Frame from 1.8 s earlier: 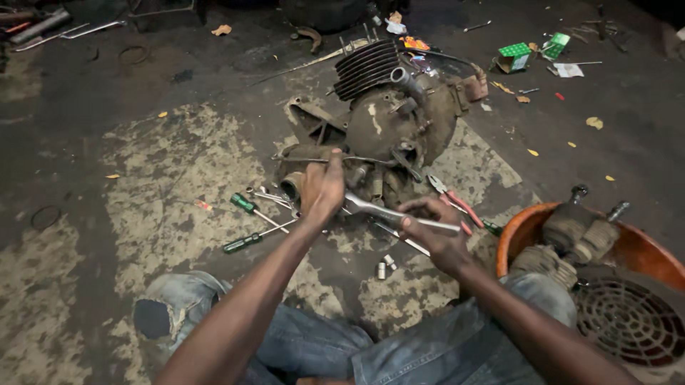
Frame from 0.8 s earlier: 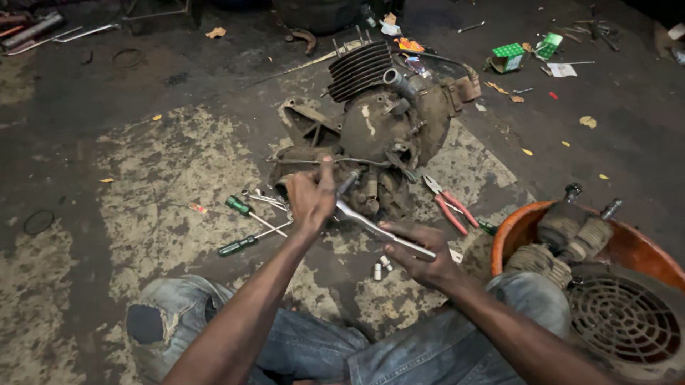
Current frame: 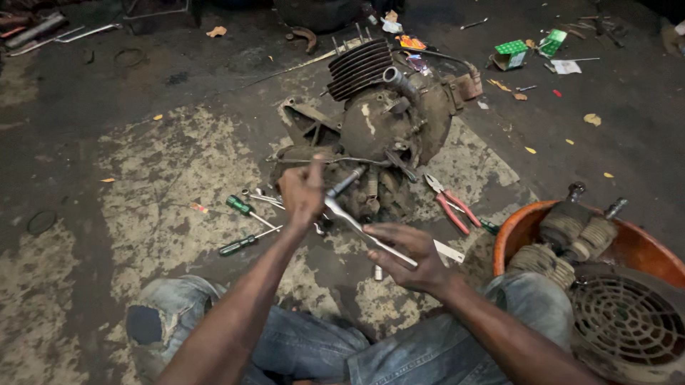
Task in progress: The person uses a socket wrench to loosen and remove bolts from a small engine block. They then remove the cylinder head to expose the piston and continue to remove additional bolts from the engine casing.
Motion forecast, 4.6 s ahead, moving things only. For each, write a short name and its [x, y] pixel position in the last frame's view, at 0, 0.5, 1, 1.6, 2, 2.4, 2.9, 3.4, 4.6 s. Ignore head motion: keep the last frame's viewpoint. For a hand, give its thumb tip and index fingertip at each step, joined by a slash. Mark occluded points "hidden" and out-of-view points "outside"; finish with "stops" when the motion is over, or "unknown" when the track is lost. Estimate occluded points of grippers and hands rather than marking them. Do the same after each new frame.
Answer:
chrome ratchet wrench: [366, 232] [384, 215] [385, 194] [357, 182] [398, 199] [398, 225] [405, 218] [403, 219] [402, 195]
socket extension bar: [345, 183] [349, 182] [354, 177] [356, 180] [357, 182] [359, 184] [359, 179] [363, 179] hidden
left hand: [318, 155]/[312, 187] [329, 162]/[313, 168] [340, 161]/[332, 178] [367, 204]/[361, 189] [362, 217]/[358, 186] [358, 223]/[354, 196] [360, 220]/[357, 191] [358, 220]/[356, 191] [371, 209]/[365, 203]
right hand: [373, 257]/[365, 231] [401, 198]/[378, 205] [392, 162]/[387, 194] [350, 150]/[366, 170] [422, 159]/[424, 182] [414, 249]/[414, 242] [425, 235]/[421, 232] [423, 238]/[416, 228] [453, 155]/[457, 174]

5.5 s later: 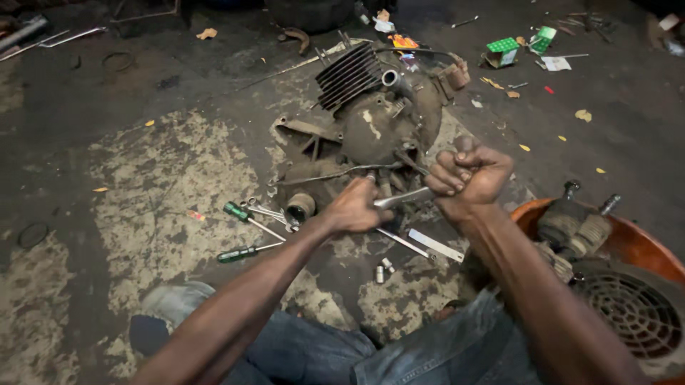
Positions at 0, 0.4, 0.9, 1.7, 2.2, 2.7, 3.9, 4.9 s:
chrome ratchet wrench: [412, 196] [411, 190] [317, 201] [334, 218] [376, 231] hidden [384, 303] [384, 303]
left hand: [389, 218]/[370, 207] [395, 214]/[383, 202] [373, 198]/[392, 200] [351, 196]/[369, 187] [363, 178]/[356, 195] [387, 184]/[384, 188] [383, 181]/[382, 190] [375, 177]/[379, 181]
right hand: [467, 153]/[473, 164] [468, 142]/[469, 151] [247, 206]/[266, 200] [378, 191]/[372, 199] [369, 192]/[363, 199] [363, 209]/[414, 161] [382, 215]/[383, 192] [382, 210]/[379, 193]

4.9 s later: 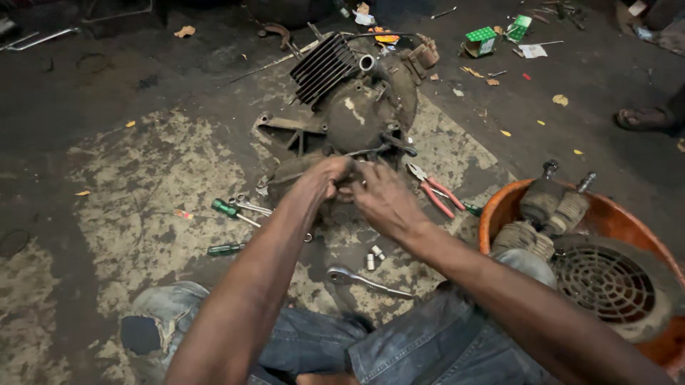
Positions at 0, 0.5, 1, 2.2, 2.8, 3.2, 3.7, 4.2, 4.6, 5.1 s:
right hand: [362, 195]/[359, 179] [368, 199]/[353, 187] [355, 201]/[352, 182] [360, 191]/[349, 182] [361, 205]/[364, 183] [359, 200]/[358, 175] [363, 200]/[365, 178] [354, 201]/[367, 175] [358, 199]/[358, 171] [349, 210]/[357, 178]

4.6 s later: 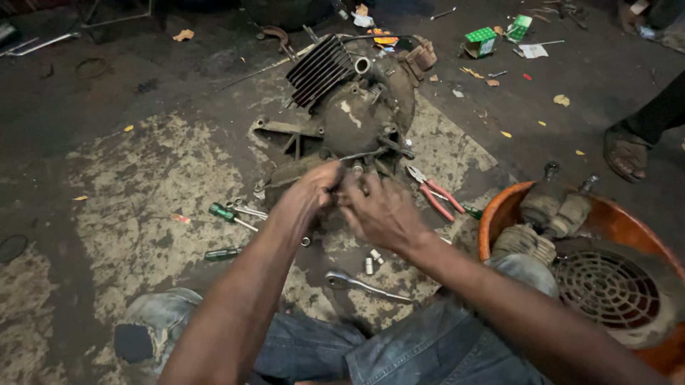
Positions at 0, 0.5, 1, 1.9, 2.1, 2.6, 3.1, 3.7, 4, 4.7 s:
socket extension bar: [349, 192] [350, 197] [353, 193] [349, 193] [347, 194] [349, 192] [403, 171] [446, 164] [523, 156] [469, 144]
left hand: [354, 167]/[358, 174] [347, 169]/[353, 174] [354, 174]/[360, 179] [357, 183]/[362, 186] [357, 180]/[362, 185] [357, 174]/[364, 183] [364, 179]/[347, 177] [380, 181]/[376, 177] [456, 202]/[453, 197] [401, 145]/[377, 143]
right hand: [355, 205]/[354, 177] [345, 216]/[353, 184] [353, 220]/[343, 196] [354, 213]/[345, 199] [355, 224]/[343, 202] [360, 211]/[345, 194] [431, 167]/[438, 160] [474, 156]/[483, 143] [544, 138]/[562, 121] [500, 129]/[497, 128]

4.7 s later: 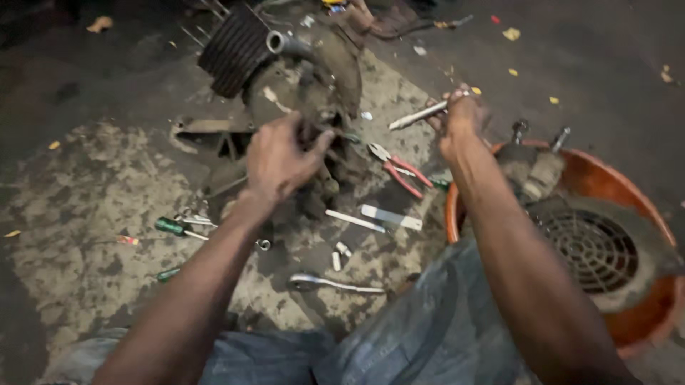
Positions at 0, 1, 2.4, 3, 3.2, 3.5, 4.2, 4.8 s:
socket extension bar: [426, 112] [384, 91] [348, 164] [336, 156] [343, 153] [356, 166] [357, 175] [301, 192]
round metal engine cover: [284, 101] [289, 117] [286, 145] [288, 136] [290, 139] [311, 177] [289, 192] [293, 192]
thin dark cable: hidden hidden hidden hidden hidden hidden [313, 235] [318, 255]
left hand: [328, 137]/[303, 137] [312, 100]/[313, 101] [309, 145]/[310, 175] [319, 137]/[321, 157] [321, 132]/[324, 159] [294, 221]/[299, 235] [231, 257]/[240, 253] [225, 257]/[234, 251]
right hand: [459, 90]/[455, 89] [414, 92]/[416, 88] [331, 184]/[330, 168] [322, 174]/[324, 156] [322, 174]/[327, 156] [341, 194]/[339, 177] [342, 198]/[344, 187] [288, 210]/[284, 186]

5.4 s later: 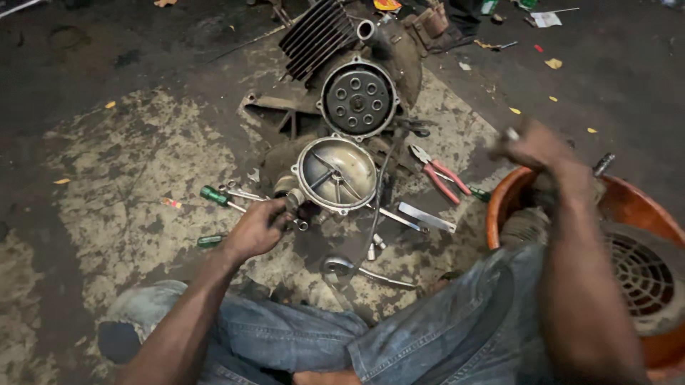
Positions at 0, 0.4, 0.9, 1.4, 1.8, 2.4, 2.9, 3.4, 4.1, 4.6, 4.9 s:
socket extension bar: [512, 137] [515, 159] [403, 189] [415, 179] [417, 172] [419, 144] [404, 155] [389, 158] [406, 141] [422, 135] [469, 142]
round metal engine cover: [337, 173] [339, 171] [337, 173] [335, 174] [335, 169] [332, 150] [317, 139] [318, 135] [315, 134] [289, 160] [232, 187]
thin dark cable: [378, 209] [379, 205] [377, 207] [374, 212] [375, 209] [335, 165] [317, 133] [318, 131] [313, 130] [308, 132] [312, 150]
short grimy metal fitting: hidden hidden hidden hidden hidden [384, 147] [375, 145] [369, 143] [378, 129] [396, 126] [444, 155]
left hand: [285, 219]/[297, 209] [290, 215]/[295, 211] [291, 217]/[301, 207] [293, 218]/[298, 214] [294, 215]/[301, 211] [273, 180]/[286, 193] [272, 176]/[285, 186] [277, 176]/[290, 187] [275, 175]/[290, 186] [240, 161]/[254, 180] [237, 189]/[247, 197]
right hand: [498, 155]/[507, 152] [487, 191]/[494, 184] [383, 213]/[385, 195] [392, 202]/[392, 190] [394, 194]/[395, 183] [394, 141]/[390, 136] [374, 154]/[385, 146] [363, 149]/[381, 145] [374, 144]/[384, 132] [393, 134]/[397, 121] [453, 148]/[447, 143]

